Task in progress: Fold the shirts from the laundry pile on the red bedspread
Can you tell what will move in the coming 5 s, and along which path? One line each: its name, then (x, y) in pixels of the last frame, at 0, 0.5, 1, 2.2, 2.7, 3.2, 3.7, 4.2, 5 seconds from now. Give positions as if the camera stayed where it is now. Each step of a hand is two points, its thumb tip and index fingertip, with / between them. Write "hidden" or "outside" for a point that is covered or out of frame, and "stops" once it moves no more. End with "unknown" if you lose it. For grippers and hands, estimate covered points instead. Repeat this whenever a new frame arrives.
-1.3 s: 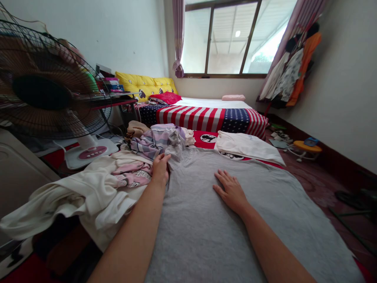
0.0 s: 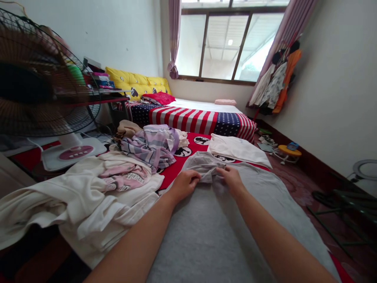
gray T-shirt: (224, 219) (224, 216) (218, 209) (228, 226) (225, 228) (221, 226) (223, 228) stops
left hand: (198, 179)/(203, 179) (203, 181)/(205, 183) (202, 185)/(204, 177) (216, 208)/(211, 195) (211, 187)/(211, 188) (201, 184)/(212, 177) (208, 181)/(210, 180) (205, 177)/(207, 173) (215, 190)/(219, 188)
right hand: (217, 168)/(217, 169) (225, 171)/(228, 172) (203, 156)/(205, 161) (233, 179)/(233, 175) (236, 179)/(235, 173) (234, 180)/(232, 174) (230, 183)/(231, 171) (233, 176)/(234, 176) (244, 181)/(239, 178)

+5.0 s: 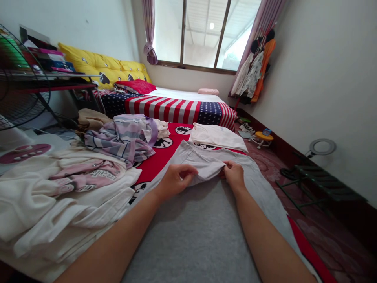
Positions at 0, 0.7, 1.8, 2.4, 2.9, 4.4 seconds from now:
gray T-shirt: (206, 212) (202, 218) (212, 222) (219, 229) (222, 217) (212, 191)
left hand: (194, 177)/(197, 175) (198, 191)/(203, 186) outside (150, 270)/(148, 270) unknown
right hand: (223, 166)/(219, 163) (204, 174)/(202, 164) (199, 187)/(194, 172) (215, 166)/(217, 151) (220, 168)/(221, 157) (189, 145)/(190, 146)

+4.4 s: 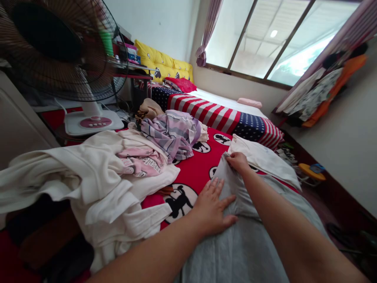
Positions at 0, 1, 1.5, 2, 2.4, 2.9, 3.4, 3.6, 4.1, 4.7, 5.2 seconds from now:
gray T-shirt: (250, 224) (277, 272) outside outside outside (272, 281) outside outside outside (258, 258) (253, 241)
left hand: (241, 220)/(237, 196) (231, 209)/(229, 193) outside unknown
right hand: (227, 158)/(228, 158) outside outside unknown

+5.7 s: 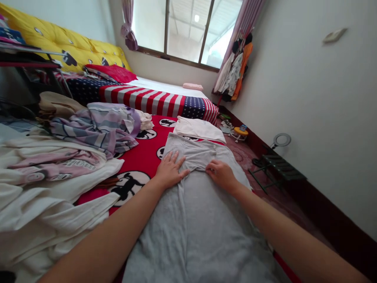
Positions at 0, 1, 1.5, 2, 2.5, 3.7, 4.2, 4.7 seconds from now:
gray T-shirt: (200, 200) (204, 199) (201, 195) (200, 194) (198, 193) (191, 199) (190, 200) (190, 195)
left hand: (189, 170)/(185, 157) (204, 181)/(214, 171) (218, 198)/(228, 194) (218, 200)/(214, 201) (217, 201)/(215, 201) (198, 178)/(204, 170) (194, 171)/(200, 171) (190, 164)/(190, 165)
right hand: (207, 170)/(206, 169) (231, 199)/(231, 201) (227, 196)/(224, 187) (247, 174)/(244, 172) (253, 169)/(252, 168) (242, 244)/(239, 237) (258, 263)/(262, 267) unknown

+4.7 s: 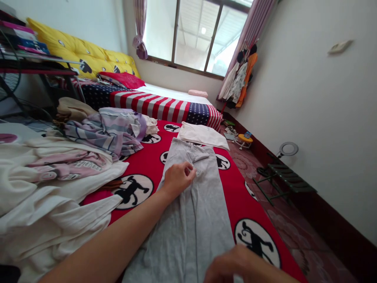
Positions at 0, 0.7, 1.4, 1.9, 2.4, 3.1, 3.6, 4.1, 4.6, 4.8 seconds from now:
gray T-shirt: (191, 203) (193, 184) (192, 183) (192, 184) (192, 184) (193, 188) stops
left hand: (193, 170)/(192, 171) (191, 155)/(191, 156) (180, 146)/(181, 148) (185, 154)/(183, 148) (184, 156)/(186, 147) (190, 156)/(184, 146) (186, 158)/(183, 147) (189, 158)/(187, 148) (189, 155)/(187, 149) (187, 153)/(186, 149)

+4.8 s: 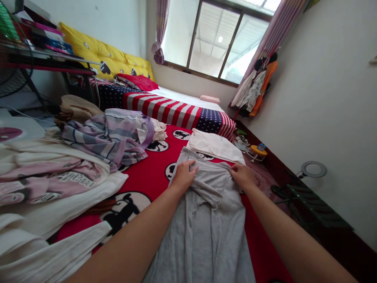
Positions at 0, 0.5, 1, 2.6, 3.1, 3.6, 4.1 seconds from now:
gray T-shirt: (203, 212) (201, 215) (200, 215) (196, 220) (195, 222) (200, 221) (202, 217)
left hand: (197, 168)/(197, 162) (195, 172)/(194, 159) (189, 167)/(195, 164) (187, 174)/(190, 169) (190, 177)/(190, 167) (204, 181)/(200, 166) (204, 181)/(196, 165)
right hand: (231, 169)/(230, 169) (194, 162)/(194, 158) (199, 166)/(198, 165) (185, 186)/(181, 181) (179, 198)/(174, 193) (213, 177)/(217, 167) (211, 167)/(215, 162)

